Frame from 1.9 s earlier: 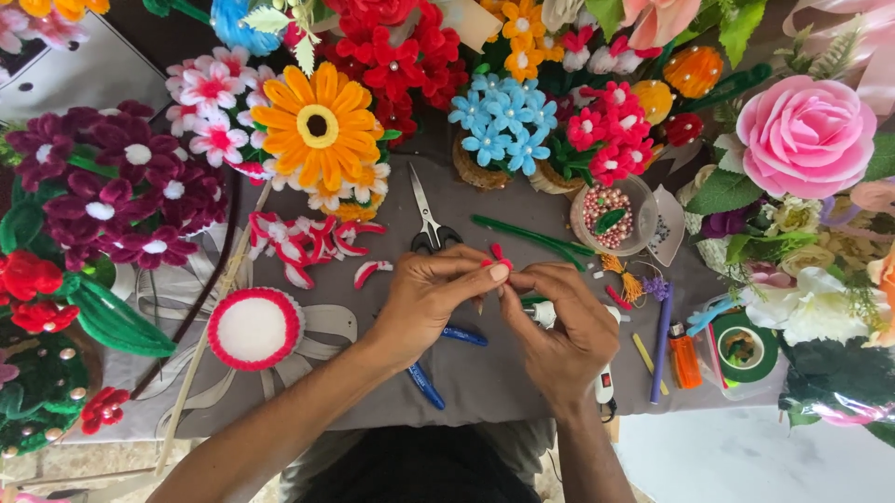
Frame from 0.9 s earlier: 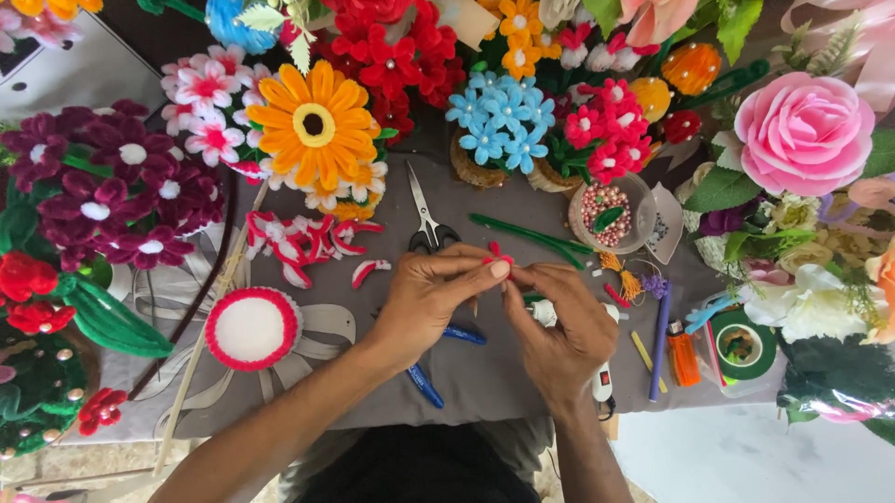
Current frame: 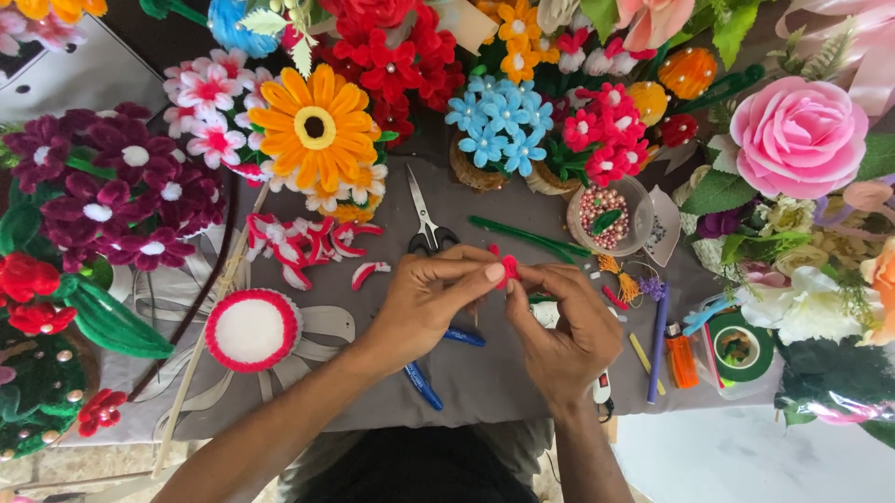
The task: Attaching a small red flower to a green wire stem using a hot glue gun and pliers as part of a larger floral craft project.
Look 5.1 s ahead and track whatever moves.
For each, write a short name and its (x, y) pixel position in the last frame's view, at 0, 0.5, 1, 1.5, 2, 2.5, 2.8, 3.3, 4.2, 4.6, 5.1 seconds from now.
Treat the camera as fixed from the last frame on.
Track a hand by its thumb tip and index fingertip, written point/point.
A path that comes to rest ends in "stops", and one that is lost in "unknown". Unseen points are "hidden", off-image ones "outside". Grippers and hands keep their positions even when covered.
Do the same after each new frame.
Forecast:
small red pipe-cleaner flower: (508, 268) (505, 266) (503, 268) (505, 269) (504, 272) (510, 298) (509, 304) (511, 305) (511, 282) stops
left hand: (502, 273)/(511, 267) (495, 268)/(499, 266) (499, 275)/(503, 269) (505, 274)/(506, 270) (503, 278)/(506, 274) (504, 303)/(509, 299) (507, 311)/(512, 307) (508, 313)/(510, 305) (504, 288)/(507, 284) stops
right hand: (509, 276)/(519, 270) (507, 277)/(516, 268) (504, 281)/(515, 271) (507, 283)/(516, 274) (504, 291)/(512, 279) (526, 305)/(511, 290) (528, 309)/(513, 294) (530, 312)/(514, 300) (517, 301)/(522, 287) stops

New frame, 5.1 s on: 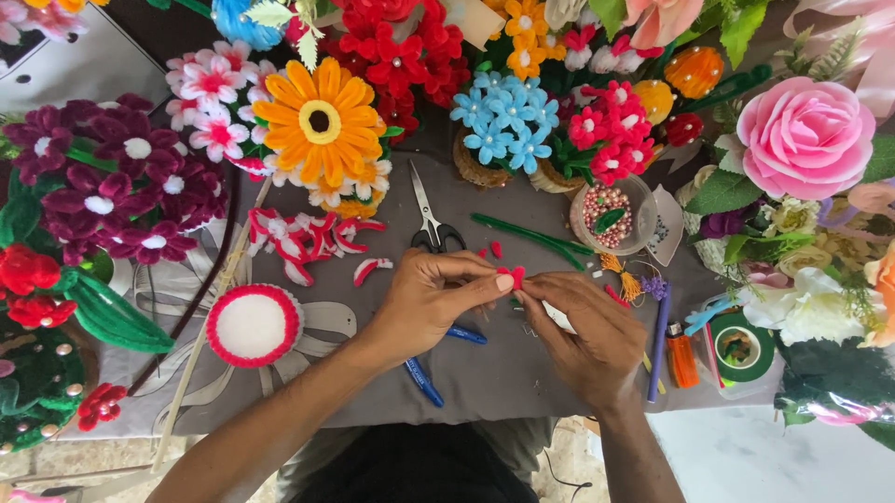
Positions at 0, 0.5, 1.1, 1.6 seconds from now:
left hand: (509, 284)/(510, 279) (510, 285)/(513, 283) (511, 310)/(514, 244) (510, 307)/(519, 266)
right hand: (523, 294)/(521, 287) (521, 300)/(530, 261) (531, 304)/(530, 274) (525, 308)/(533, 273)

